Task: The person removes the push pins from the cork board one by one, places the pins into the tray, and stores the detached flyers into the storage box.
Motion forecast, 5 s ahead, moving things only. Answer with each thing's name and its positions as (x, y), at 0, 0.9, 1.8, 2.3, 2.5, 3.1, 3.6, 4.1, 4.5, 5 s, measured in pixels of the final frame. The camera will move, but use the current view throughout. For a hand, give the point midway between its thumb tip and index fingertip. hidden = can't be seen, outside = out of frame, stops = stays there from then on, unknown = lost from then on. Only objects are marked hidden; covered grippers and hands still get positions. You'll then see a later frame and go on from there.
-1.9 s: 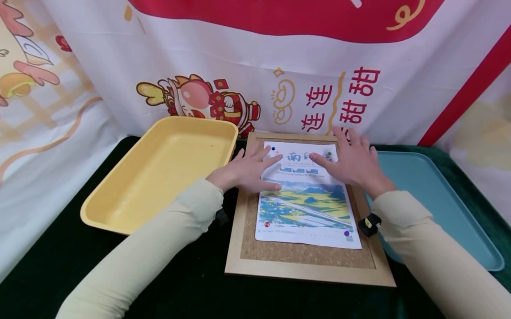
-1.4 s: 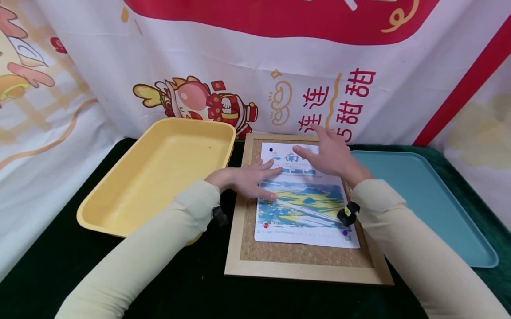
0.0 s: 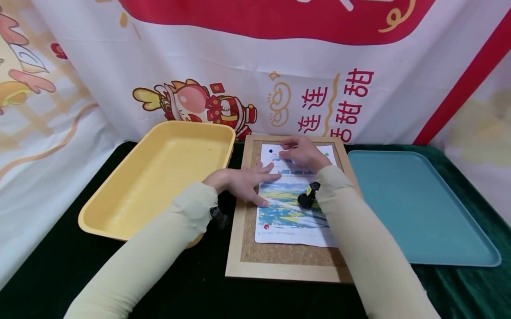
blue push pin: (271, 151) hidden hidden hidden (276, 155) (285, 161) (297, 161) (319, 153) (330, 149) (348, 149)
right hand: (276, 148) (268, 150) (268, 154) (269, 153) (272, 154) (281, 158) (293, 155) (314, 147) (324, 143) (342, 142)

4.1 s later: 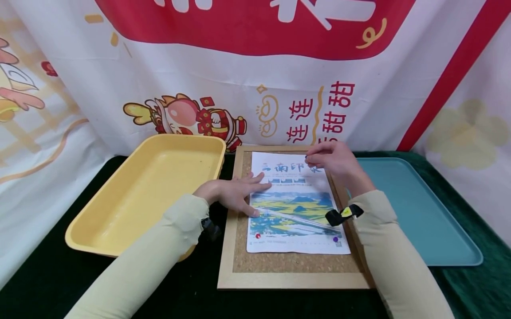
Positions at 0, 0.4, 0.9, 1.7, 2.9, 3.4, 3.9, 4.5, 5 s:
blue push pin: (306, 160) (317, 157) (333, 156) hidden hidden hidden (353, 173) (353, 173) hidden
right hand: (302, 155) (311, 151) (328, 150) (347, 156) (351, 169) (351, 169) (350, 162) (333, 152) (326, 151)

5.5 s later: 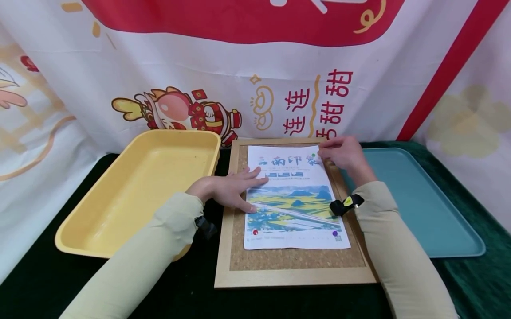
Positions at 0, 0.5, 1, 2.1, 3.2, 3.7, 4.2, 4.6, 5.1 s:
green push pin: (313, 156) (313, 156) (314, 156) hidden (321, 167) (321, 168) (331, 161) (348, 161) (357, 165)
right hand: (315, 148) (312, 154) (311, 155) (309, 155) (316, 164) (316, 163) (325, 156) (342, 151) (353, 155)

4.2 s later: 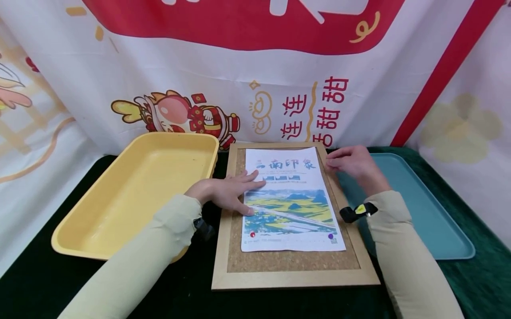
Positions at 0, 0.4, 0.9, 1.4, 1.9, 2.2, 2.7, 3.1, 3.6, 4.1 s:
green push pin: (327, 165) (344, 165) (352, 169) (354, 173) stops
right hand: (322, 160) (338, 155) (348, 159) (352, 166) (351, 169) (351, 169) (351, 162) (344, 150) (320, 145) (299, 156)

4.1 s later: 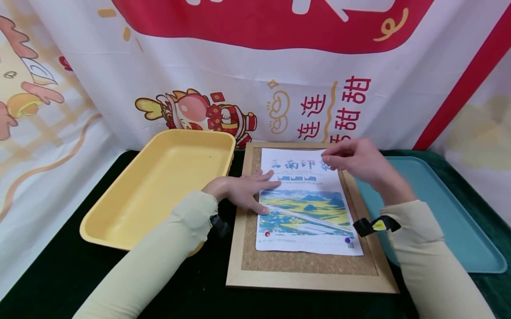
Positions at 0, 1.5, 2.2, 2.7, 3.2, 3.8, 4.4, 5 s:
red push pin: (267, 234) (267, 234) (266, 234) (267, 234) (279, 212) (294, 195) (309, 181) (324, 175)
right hand: (317, 157) (263, 225) (264, 235) (266, 234) (277, 210) (290, 193) (306, 180) (322, 174)

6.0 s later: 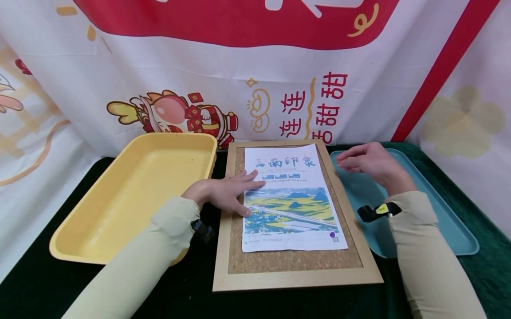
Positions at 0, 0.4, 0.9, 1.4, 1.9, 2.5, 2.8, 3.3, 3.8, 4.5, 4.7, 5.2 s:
red push pin: (339, 163) (348, 162) (358, 166) (358, 173) (358, 176) (358, 177) (359, 177) hidden hidden (357, 176) stops
right hand: (332, 159) (343, 158) (353, 164) (356, 169) (355, 171) (355, 172) (354, 171) (346, 173) (331, 196) (324, 221) (324, 225) (324, 231)

